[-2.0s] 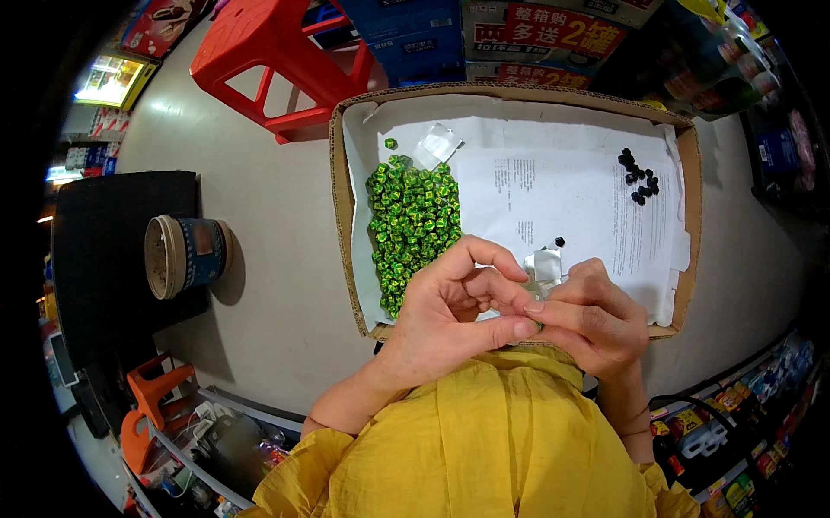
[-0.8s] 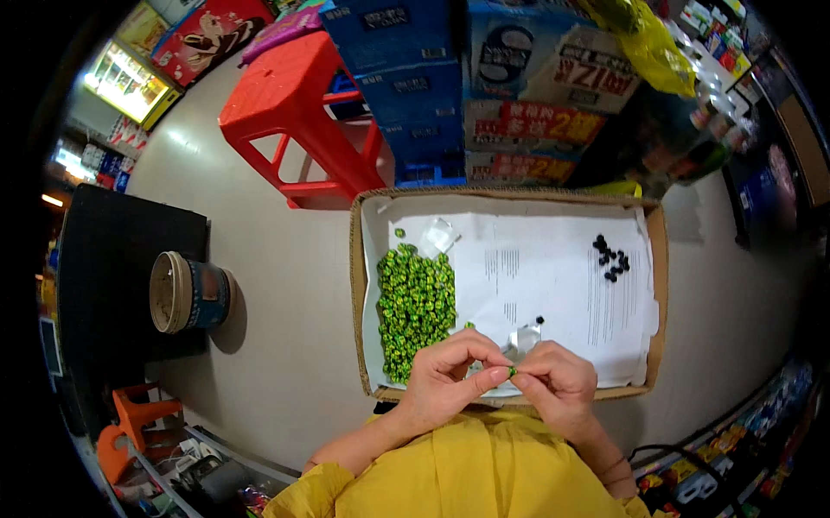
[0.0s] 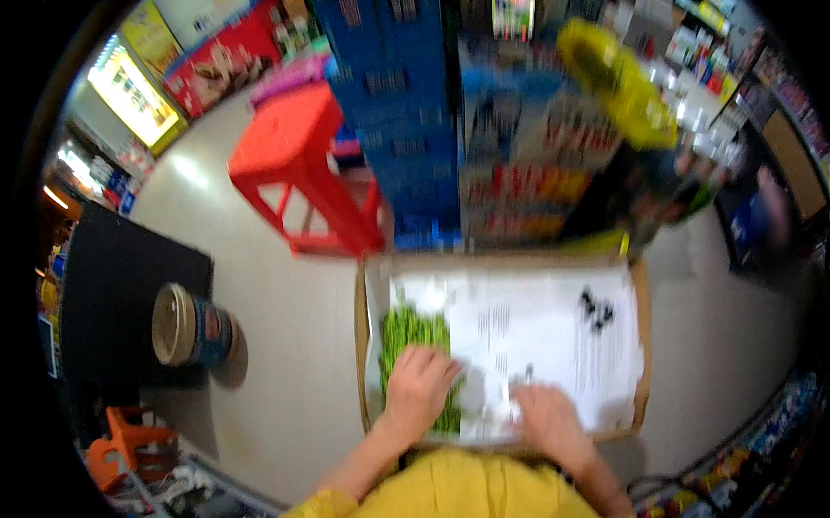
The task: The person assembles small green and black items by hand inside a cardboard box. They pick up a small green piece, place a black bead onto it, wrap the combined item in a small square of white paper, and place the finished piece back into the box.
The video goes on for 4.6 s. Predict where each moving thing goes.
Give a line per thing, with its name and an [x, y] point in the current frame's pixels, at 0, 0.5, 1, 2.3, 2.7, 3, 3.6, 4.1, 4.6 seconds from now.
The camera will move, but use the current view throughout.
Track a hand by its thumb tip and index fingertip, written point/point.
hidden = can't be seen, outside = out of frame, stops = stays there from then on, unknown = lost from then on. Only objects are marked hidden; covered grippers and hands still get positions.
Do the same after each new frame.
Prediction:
black flower-shaped bead: [529, 369] [529, 369] [529, 369] [523, 409] [505, 416] [508, 412] [504, 417] [507, 422] [504, 425]
green and silver foil wrapper: hidden [509, 402] [512, 403] [509, 411] [505, 406] [505, 408] [511, 414] [512, 417] [510, 423]
left hand: [455, 367]/[449, 361] [497, 408]/[497, 400] [500, 405]/[499, 394] [493, 407]/[495, 396] [498, 409]/[500, 392] [502, 413]/[500, 392] [500, 412]/[493, 397] [501, 424]/[495, 403] [503, 435]/[499, 405]
right hand: [510, 423]/[516, 397] [518, 405]/[524, 399] [549, 371]/[549, 361] [522, 419]/[534, 406] [508, 426]/[517, 413] [510, 424]/[519, 409] [516, 432]/[515, 430] [511, 433]/[529, 411] [514, 430]/[520, 416]

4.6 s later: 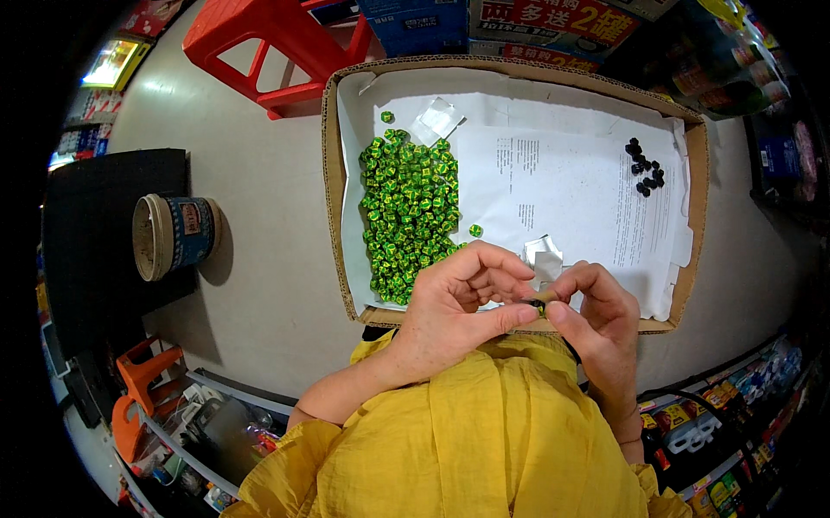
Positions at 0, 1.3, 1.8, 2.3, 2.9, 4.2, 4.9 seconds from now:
green and silver foil wrapper: [541, 302] [551, 298] [564, 271] [562, 274] [551, 283] [546, 313] [553, 316]
left hand: [533, 319]/[527, 273] [533, 291]/[529, 259] [548, 289]/[541, 243] [548, 287]/[534, 238] [539, 288]/[535, 229] [530, 316]/[527, 249] [539, 322]/[539, 308]
right hand: [545, 313]/[554, 292] [547, 318]/[570, 277] [569, 285]/[574, 275] [565, 287]/[576, 279] [562, 290]/[565, 276] [550, 323]/[553, 306] [545, 325]/[564, 306]

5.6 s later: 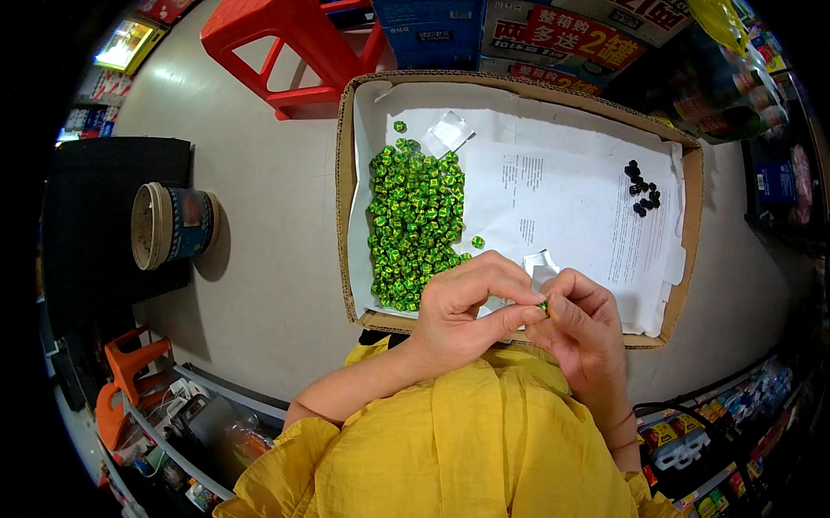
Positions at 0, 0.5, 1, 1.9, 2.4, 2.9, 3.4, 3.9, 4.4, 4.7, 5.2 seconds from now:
green and silver foil wrapper: [543, 307] [541, 316] [542, 331] [543, 321] [540, 324] [540, 329] [528, 324] [526, 340] [511, 337] hidden hidden
left hand: [533, 323]/[533, 307] [524, 309]/[524, 297] [526, 329]/[529, 320] [522, 322]/[528, 304] [524, 334]/[530, 310] [533, 341]/[534, 313] [526, 345]/[532, 317] [521, 351]/[527, 319] [507, 338]/[504, 310] [430, 230]/[436, 217] [520, 288]/[525, 273]
right hand: [558, 298]/[550, 308] [531, 328]/[551, 306] [543, 341]/[554, 324] [539, 333]/[554, 320] [537, 342]/[552, 317] [538, 336]/[548, 325] [544, 330]/[534, 316] [529, 341]/[533, 329] [519, 346]/[519, 324] [537, 300]/[539, 275] [556, 282]/[564, 270]

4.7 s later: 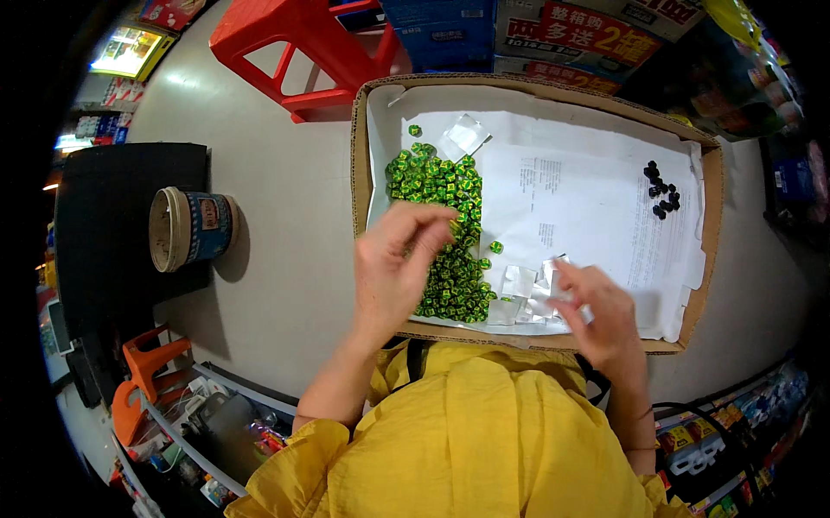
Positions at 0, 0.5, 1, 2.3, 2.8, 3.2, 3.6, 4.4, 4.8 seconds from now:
green and silver foil wrapper: hidden [559, 285] [565, 294] [559, 289] [553, 283] [545, 290] [548, 306] [551, 320] [554, 318]
black flower-shaped bead: hidden hidden hidden [621, 200] [555, 289] [547, 297] [544, 312] [550, 324] [554, 331]
left hand: [448, 235]/[454, 222] [539, 293]/[544, 278] [547, 295]/[552, 283] [540, 290]/[546, 279] [546, 283]/[550, 278] [543, 293]/[534, 264] [536, 314]/[542, 279] [544, 325]/[542, 286] [546, 329]/[542, 289]
right hand: [556, 305]/[558, 280] [576, 286]/[583, 274] [622, 256]/[627, 247] [621, 212]/[631, 203] [556, 305]/[567, 283] [555, 305]/[565, 279] [563, 324]/[559, 326] [564, 342]/[556, 347] [555, 346]/[567, 332]

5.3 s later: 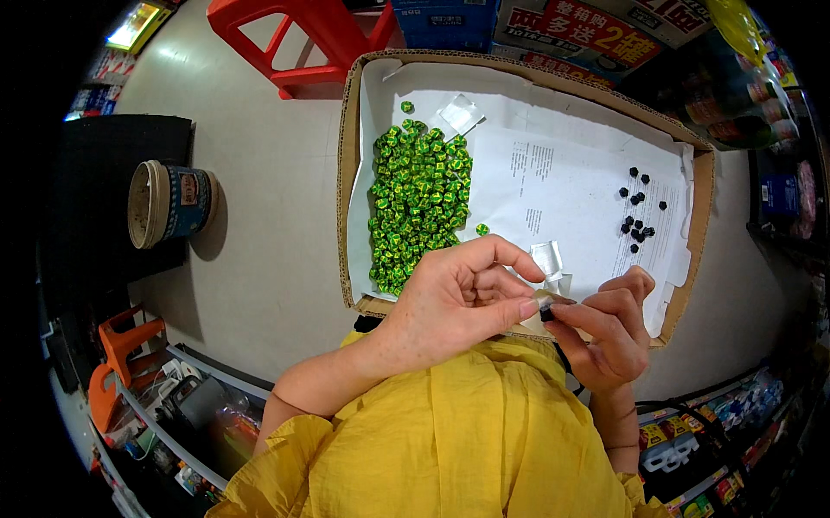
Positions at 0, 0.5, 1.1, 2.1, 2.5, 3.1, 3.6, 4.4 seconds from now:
green and silver foil wrapper: [550, 302] [541, 319] [546, 320] [554, 313] [553, 309] [555, 306] [540, 318] [539, 327]
left hand: [531, 309]/[533, 276] [530, 320]/[530, 275] [533, 324]/[533, 289] [532, 330]/[532, 294] [531, 321]/[532, 283] [530, 320]/[532, 302] [530, 315]/[532, 302] [517, 339]/[532, 336]
right hand: [543, 329]/[561, 310] [549, 353]/[554, 337] [549, 353]/[537, 353] [548, 326]/[565, 318] [541, 321]/[551, 308] [539, 319]/[560, 312] [537, 325]/[557, 316] [544, 326]/[554, 331]

